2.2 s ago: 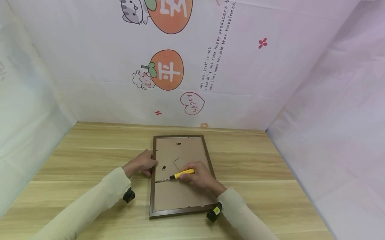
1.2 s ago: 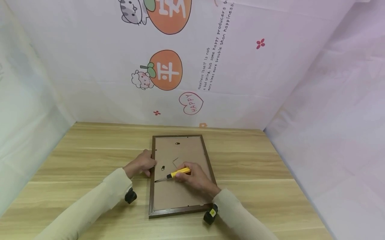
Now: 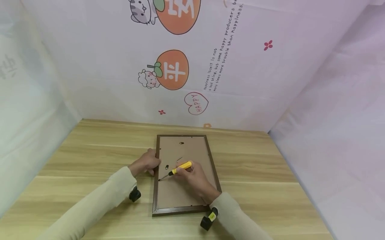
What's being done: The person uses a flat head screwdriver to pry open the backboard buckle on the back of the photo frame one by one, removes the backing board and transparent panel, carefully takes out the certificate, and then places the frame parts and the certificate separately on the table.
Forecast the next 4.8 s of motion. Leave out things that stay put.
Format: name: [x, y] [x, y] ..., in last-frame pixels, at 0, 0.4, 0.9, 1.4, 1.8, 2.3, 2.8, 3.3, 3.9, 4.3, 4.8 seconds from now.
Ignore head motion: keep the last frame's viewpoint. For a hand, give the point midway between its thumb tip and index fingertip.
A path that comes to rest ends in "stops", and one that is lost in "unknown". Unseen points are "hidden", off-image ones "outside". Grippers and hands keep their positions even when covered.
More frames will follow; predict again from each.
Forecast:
yellow-handled screwdriver: [179, 169] [179, 171] [177, 171] [170, 168] [178, 170] [176, 169] [169, 169] [162, 168] [172, 167] [178, 169] [186, 153]
right hand: [180, 168] [183, 170] [177, 170] [169, 169] [180, 169] [177, 169] [167, 171] [160, 172] [171, 168] [180, 169] [190, 155]

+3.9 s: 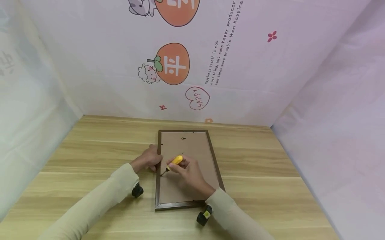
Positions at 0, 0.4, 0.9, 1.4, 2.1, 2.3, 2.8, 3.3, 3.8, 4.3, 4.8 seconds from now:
yellow-handled screwdriver: [174, 163] [179, 165] [188, 149] [184, 144] [181, 143] stops
right hand: [172, 164] [181, 166] [191, 151] [188, 145] [186, 143] [186, 143] stops

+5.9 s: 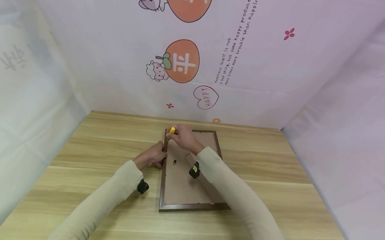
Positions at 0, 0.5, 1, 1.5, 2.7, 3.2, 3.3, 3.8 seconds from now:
yellow-handled screwdriver: [172, 132] [174, 133] [184, 142] [188, 148] [239, 149] [256, 161] [257, 164] [266, 170]
right hand: [171, 135] [175, 134] [189, 143] [194, 149] [245, 152] [263, 165] [265, 167] [271, 174]

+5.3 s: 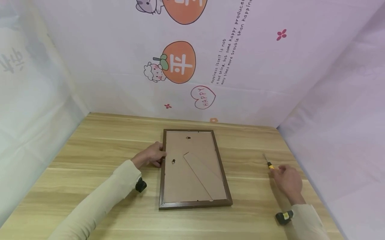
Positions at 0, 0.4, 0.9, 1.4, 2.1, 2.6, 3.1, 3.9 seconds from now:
left hand: [170, 155] [165, 149] [166, 137] [170, 131] [164, 133] [156, 141] [151, 150] [156, 148]
right hand: [279, 170] [267, 166] [235, 172] [227, 178] [227, 174] [229, 167] [230, 159] [232, 153]

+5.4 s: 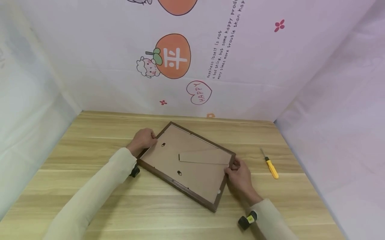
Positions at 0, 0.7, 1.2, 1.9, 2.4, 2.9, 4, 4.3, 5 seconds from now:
brown wooden photo frame: [189, 163] [186, 163] [187, 160] [187, 159] [187, 159] [185, 158] [181, 159] stops
tan backing board with stand: [189, 161] [186, 161] [187, 160] [187, 158] [187, 158] [185, 158] [181, 158] stops
left hand: [158, 140] [151, 152] [151, 157] [151, 158] [151, 157] [150, 156] [146, 156] stops
right hand: [233, 162] [229, 156] [227, 150] [224, 144] [189, 156] [182, 159] [179, 160] stops

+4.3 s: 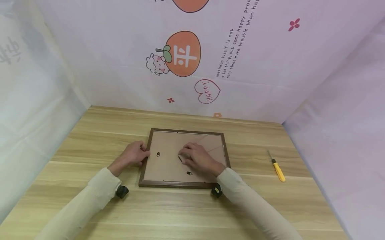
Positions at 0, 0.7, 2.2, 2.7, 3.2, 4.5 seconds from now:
right hand: [184, 159] [184, 157] [222, 145] [222, 152] [226, 146] [220, 150]

